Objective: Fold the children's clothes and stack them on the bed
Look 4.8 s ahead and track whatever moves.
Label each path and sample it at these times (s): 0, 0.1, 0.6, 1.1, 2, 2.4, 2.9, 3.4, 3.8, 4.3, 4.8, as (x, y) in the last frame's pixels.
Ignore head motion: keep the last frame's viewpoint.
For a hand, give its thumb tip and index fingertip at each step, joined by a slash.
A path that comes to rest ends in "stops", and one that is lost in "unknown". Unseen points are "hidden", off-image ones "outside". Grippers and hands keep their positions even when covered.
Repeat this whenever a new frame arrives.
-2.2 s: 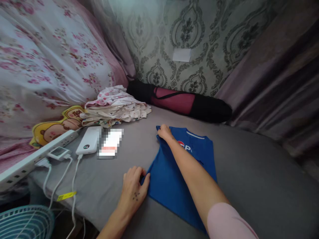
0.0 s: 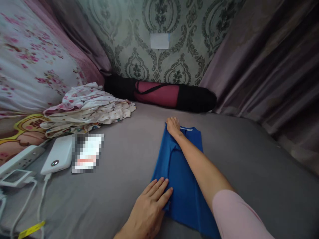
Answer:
blue T-shirt: (182, 166) (183, 165) (183, 167) (182, 167) (180, 163) (180, 163) (180, 163) (181, 163) (181, 164) (182, 158) (180, 154)
left hand: (160, 205)/(174, 190) (161, 206)/(175, 189) (161, 195)/(167, 181) (163, 198)/(167, 182) (139, 185)/(143, 173) (160, 207)/(164, 185) (164, 219)/(169, 195) (167, 210)/(166, 203) (146, 199)/(168, 191) (162, 178)/(165, 179) (161, 164)/(162, 156)
right hand: (168, 122)/(167, 121) (168, 122)/(166, 122) (174, 125)/(172, 122) (171, 135)/(173, 128) (144, 187)/(149, 166) (177, 203)/(179, 176) (196, 236)/(196, 198) (210, 234)/(199, 219) (221, 230)/(201, 205) (215, 197)/(204, 191) (209, 183)/(203, 171)

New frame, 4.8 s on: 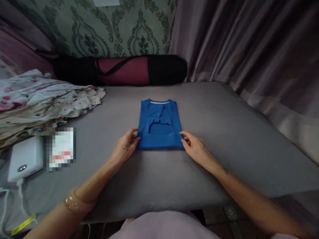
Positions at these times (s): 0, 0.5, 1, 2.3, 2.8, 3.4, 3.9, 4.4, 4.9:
blue T-shirt: (159, 125) (160, 125) (159, 124) (159, 124) (159, 124) (159, 124) (159, 123) (159, 124) (160, 133)
left hand: (140, 137)/(140, 131) (139, 137)/(142, 130) (152, 153)/(157, 140) (134, 162)/(129, 146) (136, 162)/(133, 143) (148, 152)/(151, 137) (148, 143)/(151, 139) (140, 145)/(151, 139) (136, 159)/(150, 150)
right hand: (183, 140)/(179, 133) (182, 141)/(177, 137) (168, 154)/(162, 141) (139, 150)/(135, 138) (147, 143)/(141, 129) (169, 148)/(166, 132) (172, 149)/(168, 133) (182, 141)/(168, 134) (188, 153)/(172, 146)

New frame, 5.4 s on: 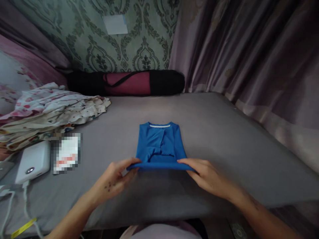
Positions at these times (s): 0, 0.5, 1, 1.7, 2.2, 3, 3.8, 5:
blue T-shirt: (160, 148) (160, 137) stops
left hand: (135, 170)/(142, 163) (143, 125)/(145, 126) (143, 125)/(142, 126) (158, 134)/(156, 127) (158, 136)/(155, 127) (153, 133)/(149, 125) (132, 126)/(134, 122) (146, 136)/(147, 128)
right hand: (190, 168)/(178, 163) (177, 125)/(176, 129) (176, 123)/(178, 127) (159, 136)/(156, 127) (160, 136)/(158, 126) (168, 132)/(169, 123) (144, 132)/(146, 123) (163, 129)/(166, 122)

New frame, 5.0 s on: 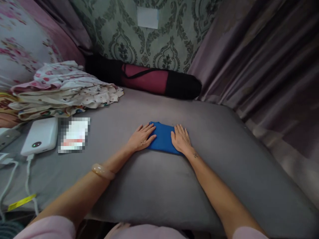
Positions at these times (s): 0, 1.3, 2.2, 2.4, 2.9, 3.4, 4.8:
blue T-shirt: (164, 138) (168, 138) (173, 130) (170, 136) stops
left hand: (156, 136)/(156, 127) (157, 125)/(156, 123) (153, 127)/(158, 125) (144, 144)/(155, 141) (164, 132)/(166, 125) (166, 133)/(165, 125) (146, 132)/(147, 126)
right hand: (172, 132)/(176, 125) (183, 129)/(182, 128) (193, 139)/(186, 133) (194, 153)/(182, 149) (171, 133)/(170, 124) (167, 134)/(167, 125) (157, 127)/(160, 119)

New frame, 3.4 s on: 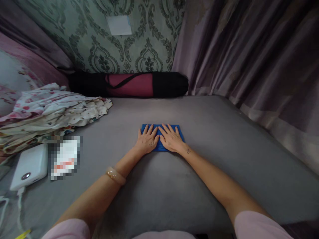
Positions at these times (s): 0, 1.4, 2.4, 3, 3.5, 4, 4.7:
blue T-shirt: (160, 137) (160, 137) (160, 137) (161, 140) (163, 141) (209, 136) (249, 136)
left hand: (159, 136)/(158, 127) (138, 139)/(139, 133) (133, 136)/(137, 135) (145, 133)/(140, 136) (148, 129)/(143, 130) (197, 125)/(193, 118) (227, 146)/(230, 132)
right hand: (161, 136)/(159, 127) (148, 131)/(151, 122) (142, 129)/(141, 125) (180, 133)/(181, 135) (176, 135)/(176, 134) (220, 134)/(218, 127) (273, 139)/(264, 128)

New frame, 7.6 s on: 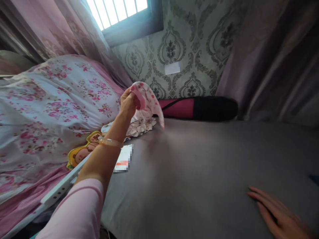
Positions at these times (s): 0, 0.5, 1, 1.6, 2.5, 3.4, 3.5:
pink heart-print child's top: (146, 102) (195, 146) (222, 165) (217, 170) (222, 158) (206, 159) (202, 171)
left hand: (138, 88)/(138, 91) (194, 121)/(192, 118) (201, 154)/(203, 150) (209, 146)/(208, 149) (197, 141)/(199, 141) (178, 112)/(177, 115) (184, 108)/(179, 109)
right hand: (257, 208)/(247, 195) (208, 161)/(210, 149) (259, 160)/(257, 162) (218, 156)/(215, 156) (248, 147)/(245, 144) (283, 132)/(264, 128) (265, 116)/(258, 118)

